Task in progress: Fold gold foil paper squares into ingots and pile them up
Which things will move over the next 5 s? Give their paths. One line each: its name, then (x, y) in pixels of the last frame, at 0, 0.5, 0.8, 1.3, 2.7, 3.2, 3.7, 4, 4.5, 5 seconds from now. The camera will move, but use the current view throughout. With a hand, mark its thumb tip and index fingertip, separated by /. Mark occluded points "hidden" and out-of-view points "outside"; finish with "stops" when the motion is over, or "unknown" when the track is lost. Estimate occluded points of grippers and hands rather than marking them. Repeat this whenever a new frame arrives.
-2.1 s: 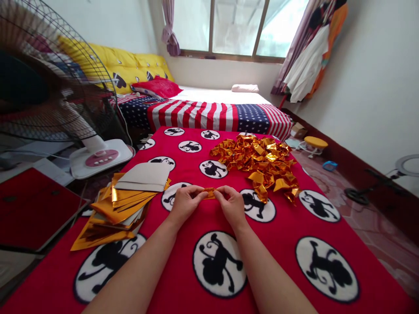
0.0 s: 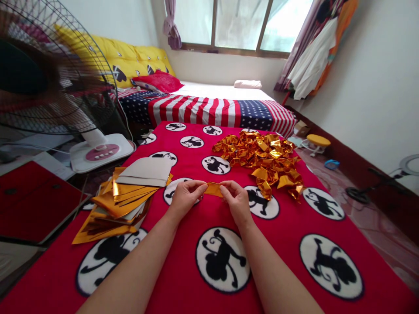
right hand: (221, 187)/(220, 187) (217, 189)/(216, 195) (220, 184)/(219, 186) (220, 186)/(220, 179) (218, 189)/(217, 190) (220, 187)/(219, 185) (221, 188)/(220, 184) (223, 192)/(221, 187) (226, 192)/(223, 190) (223, 189)/(220, 188)

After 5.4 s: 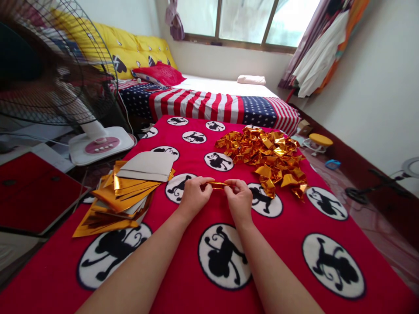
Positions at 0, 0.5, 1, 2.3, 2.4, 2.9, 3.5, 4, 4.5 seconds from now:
left hand: (209, 185)/(216, 181) (218, 184)/(219, 182) (212, 178)/(214, 184) (210, 178)/(208, 189) stops

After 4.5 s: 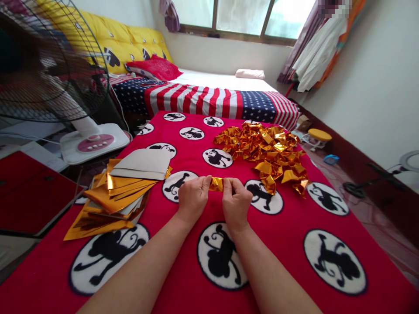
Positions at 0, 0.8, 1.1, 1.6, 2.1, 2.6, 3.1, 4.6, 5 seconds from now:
folded gold foil ingot: (216, 184) (217, 183) (218, 184) (217, 184) (217, 184) (215, 175) (213, 179) (222, 173) (216, 176)
left hand: (209, 177)/(208, 188) (209, 177)/(207, 189) (211, 177)/(208, 190) (210, 177)/(207, 192) (210, 176)/(208, 190) (203, 171)/(202, 188) (202, 171)/(201, 186) (207, 174)/(208, 174) (203, 172)/(205, 173)

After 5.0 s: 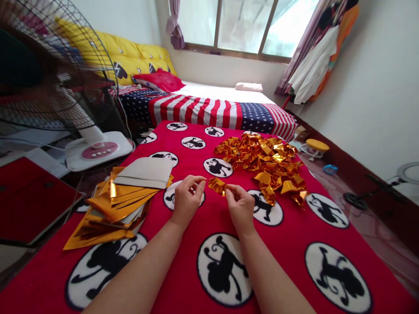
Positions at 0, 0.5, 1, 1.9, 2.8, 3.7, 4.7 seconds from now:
folded gold foil ingot: (217, 186) (217, 189) (216, 190) (216, 192) (228, 188) (223, 189) (219, 188)
left hand: (204, 182)/(206, 182) (208, 186)/(205, 192) (210, 184)/(204, 199) (209, 185)/(206, 200) (217, 192)/(216, 193) (215, 191)/(215, 192) (205, 191)/(209, 189)
right hand: (227, 190)/(224, 187) (227, 191)/(223, 188) (226, 188)/(222, 191) (226, 190)/(222, 195) (225, 190)/(229, 196) (227, 187)/(228, 193) (231, 186)/(229, 186)

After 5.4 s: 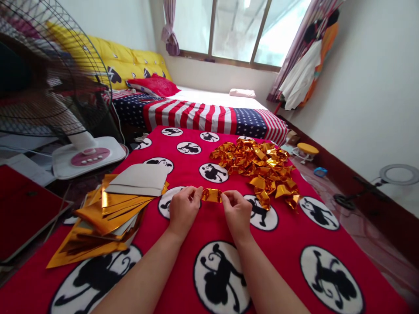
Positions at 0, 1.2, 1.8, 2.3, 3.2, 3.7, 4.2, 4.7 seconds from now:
left hand: (201, 189)/(199, 199) (183, 182)/(181, 175) (159, 183)/(152, 178) (154, 199)/(150, 177) (146, 198)/(150, 178) (150, 183)/(152, 179) unknown
right hand: (224, 193)/(223, 195) (206, 201)/(204, 197) (205, 203)/(202, 200) stops

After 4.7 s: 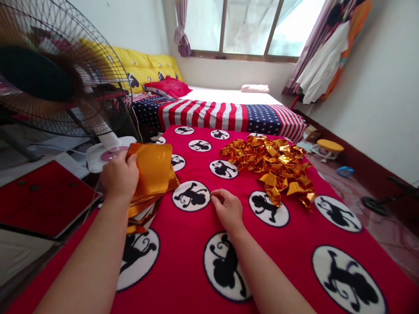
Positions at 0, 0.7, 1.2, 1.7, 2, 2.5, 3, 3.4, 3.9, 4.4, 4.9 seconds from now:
thin bunch of white-backed foil sheets: (151, 168) (151, 182) stops
white-backed gold foil square: hidden (152, 181) (180, 164) (216, 193) (219, 194) (213, 190) (219, 190) (217, 190) (220, 190) (221, 190) (218, 187)
left hand: (135, 158)/(128, 154) (163, 180)/(162, 173) (171, 158)/(180, 158) (213, 190)/(206, 168) (213, 199)/(222, 198) (206, 197)/(211, 197) (211, 190)/(209, 203) (209, 193)/(210, 196) (214, 195)/(213, 199) (215, 198)/(209, 195) (214, 189)/(207, 173)
right hand: (214, 197)/(211, 195) (214, 197)/(211, 195) (213, 192)/(211, 192) (227, 188)/(235, 176) (236, 191)/(232, 183) (224, 195)/(221, 197) (229, 188)/(230, 194) (230, 191)/(228, 191) (231, 190)/(234, 198) (231, 189)/(235, 190) (228, 187)/(228, 183)

